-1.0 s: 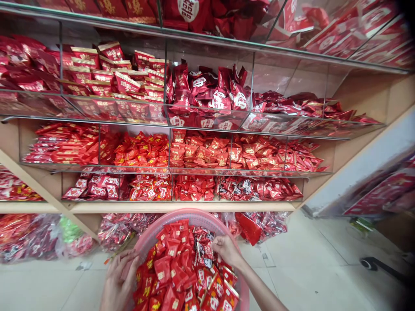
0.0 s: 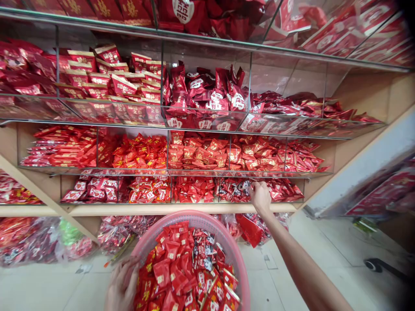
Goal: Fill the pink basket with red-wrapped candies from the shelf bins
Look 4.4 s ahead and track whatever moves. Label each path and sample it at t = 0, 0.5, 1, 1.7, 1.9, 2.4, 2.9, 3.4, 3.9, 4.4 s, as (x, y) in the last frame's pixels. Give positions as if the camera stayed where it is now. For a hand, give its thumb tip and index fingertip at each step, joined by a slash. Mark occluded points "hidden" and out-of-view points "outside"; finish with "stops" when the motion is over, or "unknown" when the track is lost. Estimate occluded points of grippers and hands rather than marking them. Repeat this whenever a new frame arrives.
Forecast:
red, black and white wrapped candy: hidden hidden (242, 187) (221, 218) (214, 238) (213, 251) (213, 250) (213, 250) (213, 250) hidden
red, black and white wrapped candy: hidden hidden hidden hidden hidden hidden hidden (255, 197) (255, 198) (208, 255)
right hand: (251, 187)/(252, 185) (250, 187)/(248, 189) (245, 184)/(242, 186) (228, 213)/(227, 216) (218, 232)/(218, 236) (218, 245)/(217, 249) (236, 211)/(233, 210) (257, 198)/(255, 200) (257, 196)/(254, 198) (213, 254)/(214, 262)

